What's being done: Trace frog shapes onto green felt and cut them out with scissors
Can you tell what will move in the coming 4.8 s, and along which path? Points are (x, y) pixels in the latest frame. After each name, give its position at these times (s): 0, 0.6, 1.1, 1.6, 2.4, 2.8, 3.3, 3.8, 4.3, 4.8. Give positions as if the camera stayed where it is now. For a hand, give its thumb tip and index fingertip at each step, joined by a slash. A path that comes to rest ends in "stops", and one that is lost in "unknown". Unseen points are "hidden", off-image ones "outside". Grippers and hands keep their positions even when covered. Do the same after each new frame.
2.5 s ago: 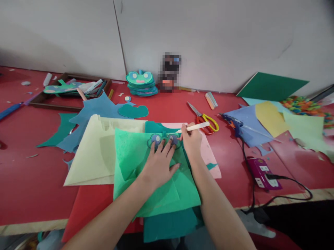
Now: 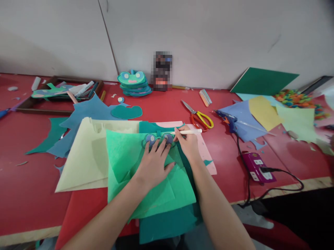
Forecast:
white marker pen: (187, 132) (189, 132) (190, 132) (189, 132) (192, 136) (193, 136) (194, 136) (193, 136) (196, 142) (195, 141)
right hand: (177, 130)/(177, 135) (179, 129)/(181, 137) (179, 129)/(181, 136) (180, 130)/(181, 136) (181, 132)/(182, 139) (182, 133)/(185, 139) (183, 133)/(185, 140) (184, 134)/(185, 141) (185, 137)/(186, 144) (183, 137)/(185, 145)

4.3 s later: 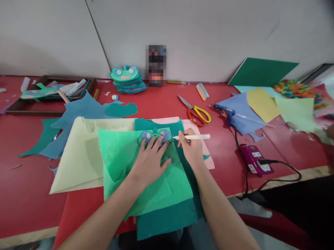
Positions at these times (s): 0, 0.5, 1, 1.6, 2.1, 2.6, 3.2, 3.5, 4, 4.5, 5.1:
white marker pen: (192, 138) (191, 136) (191, 136) (190, 137) (188, 137) (188, 136) (193, 135) (188, 133) (185, 133) (187, 133) (188, 135)
right hand: (181, 133)/(182, 140) (179, 133)/(181, 140) (180, 132)/(182, 140) (179, 133)/(182, 141) (176, 135)/(180, 143) (177, 134)/(181, 142) (181, 130)/(182, 138) (177, 128)/(177, 133) (174, 129)/(175, 133) (177, 129)/(178, 136) (179, 130)/(180, 139)

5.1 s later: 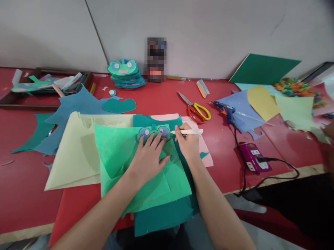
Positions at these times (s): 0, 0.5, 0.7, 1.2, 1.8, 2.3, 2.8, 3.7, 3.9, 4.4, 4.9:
white marker pen: (187, 132) (188, 133) (188, 133) (189, 132) (186, 135) (180, 138) (177, 139) (183, 134) (192, 132) (186, 133) (194, 131)
right hand: (178, 127)/(179, 136) (178, 131)/(181, 137) (178, 131)/(180, 137) (179, 130)/(181, 138) (176, 133)/(178, 140) (168, 136)/(170, 143) (164, 137)/(168, 146) (172, 134)/(175, 141) (180, 130)/(183, 138) (175, 132)/(180, 140) (183, 126)/(184, 135)

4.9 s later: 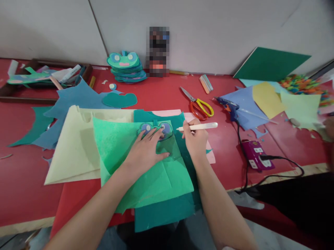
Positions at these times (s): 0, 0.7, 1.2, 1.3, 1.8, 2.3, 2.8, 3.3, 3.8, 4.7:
white marker pen: (197, 127) (196, 122) (176, 131) (176, 132) (171, 136) (166, 138) (168, 137) (171, 136) (172, 135) (169, 138)
left hand: (168, 153)/(165, 130) (167, 153)/(164, 134) (162, 155)/(160, 140) (158, 156)/(158, 140) (153, 157)/(153, 140) (152, 157)/(152, 138) (153, 157)/(152, 138) (152, 157)/(153, 141) stops
right hand: (185, 122)/(186, 131) (185, 114)/(177, 111) (167, 124)/(165, 124) (167, 125)/(165, 124) (156, 132)/(163, 143) (151, 136)/(156, 145) (153, 135)/(160, 144) (157, 134)/(162, 143) (158, 134)/(165, 143) (156, 136)/(161, 144)

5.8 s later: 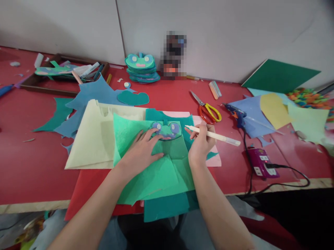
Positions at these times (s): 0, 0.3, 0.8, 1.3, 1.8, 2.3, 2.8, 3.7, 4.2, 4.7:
white marker pen: (212, 135) (194, 129) (191, 127) (165, 124) (165, 127) (164, 127) (164, 127) (165, 127) (164, 130) (164, 130)
left hand: (163, 153)/(164, 138) (163, 151)/(166, 138) (177, 155)/(171, 138) (177, 156)/(169, 145) stops
right hand: (203, 124)/(197, 129) (188, 121)/(181, 124) (184, 120)/(177, 124) (152, 127)/(158, 135) (154, 131)/(165, 138) (152, 131)/(163, 138) (153, 131)/(164, 138) (148, 129)/(157, 137) (150, 131)/(161, 138) (150, 131)/(161, 138)

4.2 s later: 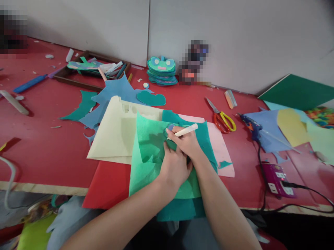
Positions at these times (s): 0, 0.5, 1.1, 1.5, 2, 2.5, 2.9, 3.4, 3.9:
right hand: (168, 131)/(179, 140) (169, 131)/(178, 140) (168, 130)/(172, 139) (167, 131)/(172, 139) (167, 131)/(173, 140) (167, 128)/(170, 135) (168, 128)/(172, 135) stops

